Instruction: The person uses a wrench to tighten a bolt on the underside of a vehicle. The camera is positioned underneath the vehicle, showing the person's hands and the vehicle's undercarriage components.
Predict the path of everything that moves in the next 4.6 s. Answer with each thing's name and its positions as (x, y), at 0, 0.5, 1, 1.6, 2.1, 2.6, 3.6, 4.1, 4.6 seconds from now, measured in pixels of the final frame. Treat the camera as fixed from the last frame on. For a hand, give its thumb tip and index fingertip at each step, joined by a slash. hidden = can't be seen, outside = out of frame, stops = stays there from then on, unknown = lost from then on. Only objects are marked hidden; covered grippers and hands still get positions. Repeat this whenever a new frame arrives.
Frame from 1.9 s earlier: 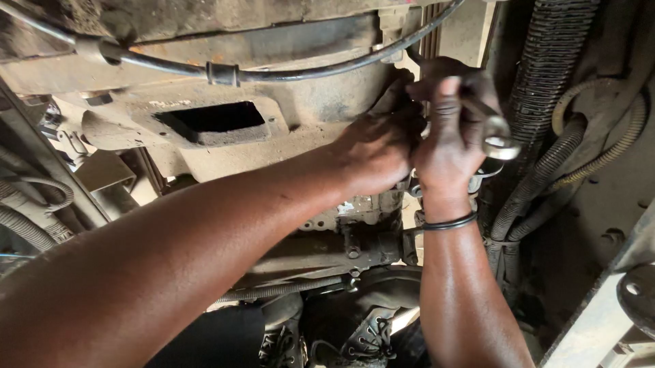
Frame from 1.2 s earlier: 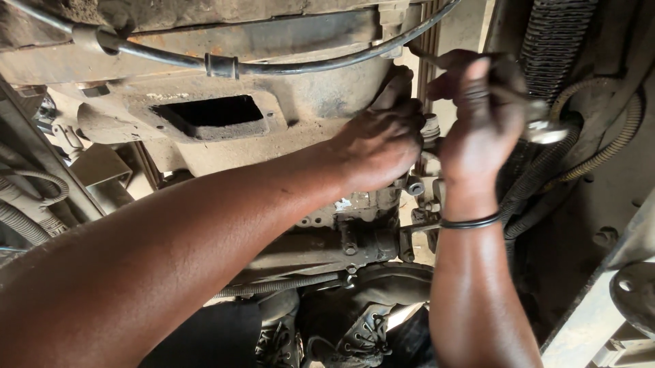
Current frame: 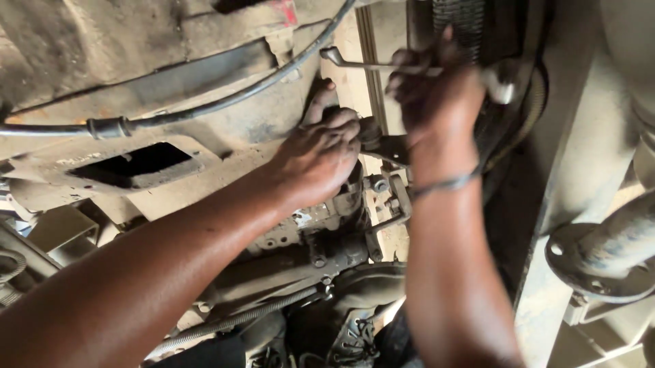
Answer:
silver offset ring wrench: (414, 71) (416, 86) (342, 123) (394, 99) (361, 116) (343, 116) (418, 60) (379, 108) (368, 118)
left hand: (346, 154)/(342, 152) (346, 152)/(344, 149) (353, 152)/(355, 132) (344, 149)/(340, 142) (357, 151)/(365, 137) (353, 148)/(356, 126) (343, 155)/(343, 145) (343, 149)/(345, 143) (347, 155)/(349, 147)
right hand: (448, 34)/(422, 39) (442, 52)/(417, 71) (305, 90)/(324, 111) (406, 61)/(375, 84) (327, 85)/(335, 104) (305, 91)/(317, 102) (453, 29)/(441, 52) (370, 102)/(365, 93) (353, 93)/(342, 102)

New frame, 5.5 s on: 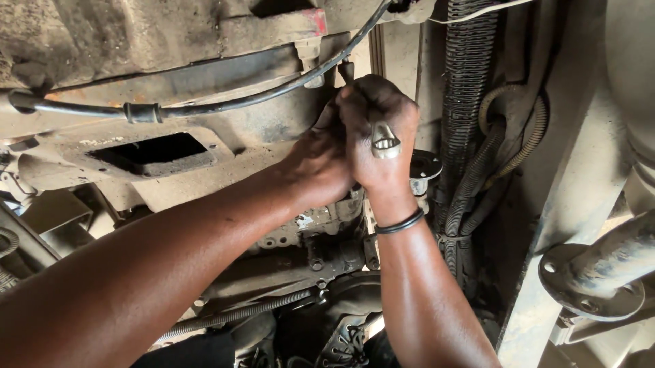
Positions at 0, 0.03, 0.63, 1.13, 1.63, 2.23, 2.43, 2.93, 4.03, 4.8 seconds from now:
silver offset ring wrench: (372, 118) (373, 119) (432, 89) (367, 125) (427, 75) (369, 125) (360, 122) (361, 121) (371, 118) (428, 94)
left hand: (355, 155)/(366, 129) (356, 154)/(363, 131) (349, 159)/(337, 161) (364, 152)/(366, 140) (352, 160)/(342, 159) (361, 152)/(364, 133) (356, 153)/(362, 137) (356, 154)/(363, 138) (363, 153)/(371, 138) (358, 153)/(345, 159)
right hand: (353, 101)/(349, 104) (360, 99)/(355, 102) (454, 69)/(431, 79) (343, 88)/(346, 109) (468, 45)/(455, 61) (349, 88)/(351, 107) (328, 94)/(336, 105) (339, 105)/(339, 109) (350, 95)/(348, 108) (456, 73)/(433, 88)

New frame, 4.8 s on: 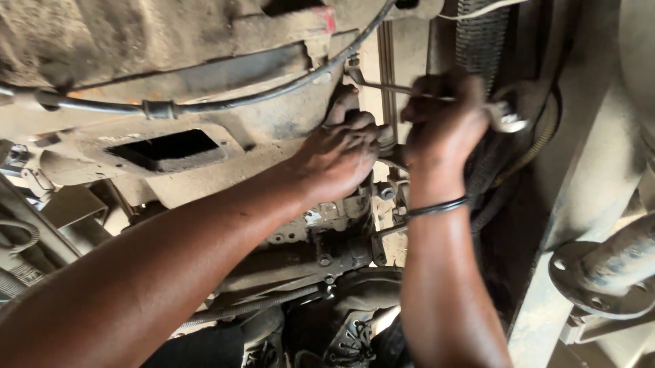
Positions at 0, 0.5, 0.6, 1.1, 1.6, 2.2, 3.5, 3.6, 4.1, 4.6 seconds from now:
silver offset ring wrench: (435, 97) (369, 125) (382, 121) (381, 120) (434, 74) (397, 116) (372, 121) (373, 126) (444, 88) (379, 126)
left hand: (364, 155)/(351, 160) (370, 150)/(378, 130) (368, 149)/(375, 128) (367, 155)/(378, 125) (360, 157)/(351, 156) (364, 154)/(366, 149) (374, 151)/(381, 138) (374, 150)/(382, 137) (372, 156)/(363, 155) (376, 161)/(376, 151)
right hand: (464, 76)/(440, 90) (347, 98)/(355, 115) (358, 94)/(358, 112) (365, 88)/(360, 113) (475, 41)/(467, 63) (392, 92)/(375, 108) (348, 102)/(348, 116) (354, 104)/(350, 112) (484, 53)/(469, 73) (369, 93)/(361, 110)

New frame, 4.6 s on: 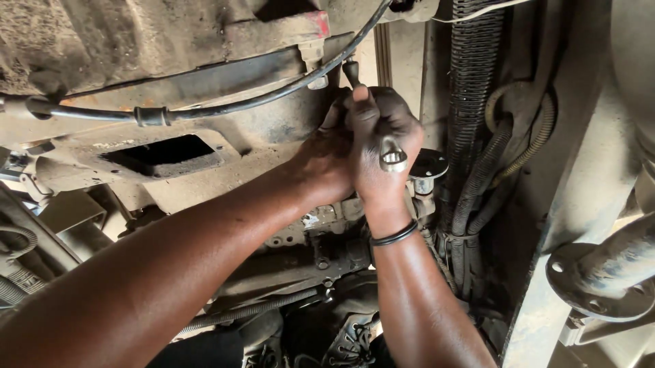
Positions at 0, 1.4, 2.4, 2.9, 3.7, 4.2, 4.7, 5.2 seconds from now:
silver offset ring wrench: (377, 123) (379, 121) (396, 114) (386, 113) (391, 100) (394, 110) (373, 108) (412, 94)
left hand: (375, 158)/(375, 149) (376, 150)/(381, 115) (367, 151)/(368, 143) (380, 143)/(379, 137) (372, 148)/(371, 151) (372, 152)/(367, 152) (379, 133)/(383, 104) (373, 157)/(370, 147)
right hand: (366, 90)/(358, 107) (362, 86)/(353, 106) (401, 88)/(372, 103) (362, 85)/(366, 98) (374, 88)/(370, 87) (387, 97)/(377, 102) (362, 99)/(361, 95) (429, 82)/(405, 90)

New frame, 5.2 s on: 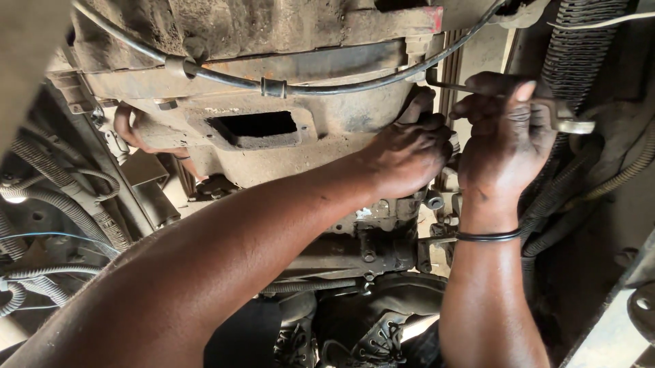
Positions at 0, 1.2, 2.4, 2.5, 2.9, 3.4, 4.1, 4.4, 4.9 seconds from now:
silver offset ring wrench: (507, 98) (476, 114) (467, 115) (467, 115) (539, 84) (520, 106) (455, 120) (449, 125) (494, 116)
left hand: (436, 158)/(433, 148) (433, 145)/(427, 138) (446, 160)/(460, 138) (459, 154)/(468, 122) (428, 159)/(427, 153) (435, 153)/(429, 151) (451, 153)/(463, 129) (448, 155)/(460, 144) (417, 128)/(426, 106)
right hand: (532, 87)/(497, 94) (480, 106)/(466, 101) (450, 104)/(444, 103) (452, 108)/(447, 101) (628, 66)/(559, 59) (575, 103)/(537, 104) (427, 113)/(427, 117) (421, 114)/(425, 112) (513, 100)/(500, 84)

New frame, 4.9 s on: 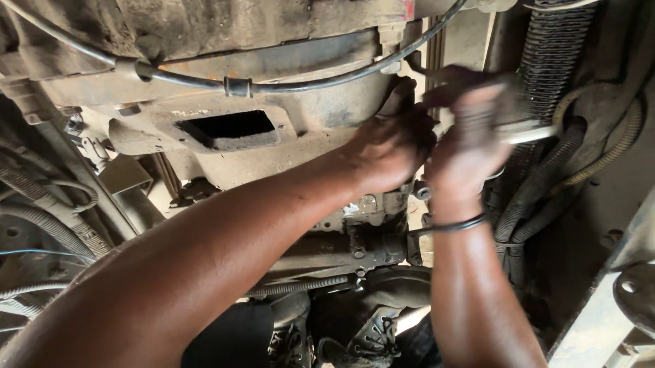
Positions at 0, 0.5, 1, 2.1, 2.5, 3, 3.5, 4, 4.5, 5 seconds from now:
silver offset ring wrench: (473, 97) (502, 78) (445, 99) (443, 106) (512, 72) (482, 93) (449, 97) (524, 76) (503, 78) (504, 79)
left hand: (399, 115)/(408, 92) (408, 142)/(404, 139) (426, 143)/(439, 119) (417, 143)/(415, 126) (420, 136)/(423, 126) (418, 132)/(415, 135) (443, 132)/(451, 103) (412, 142)/(403, 145) (410, 141)/(400, 143) (415, 141)/(406, 143)
right hand: (491, 79)/(478, 64) (557, 66)/(514, 80) (428, 104)/(423, 94) (433, 104)/(428, 92) (595, 57)/(520, 54) (518, 90)/(473, 88) (449, 92)/(440, 81) (598, 58)/(541, 66) (543, 78)/(494, 77) (581, 53)/(532, 74)

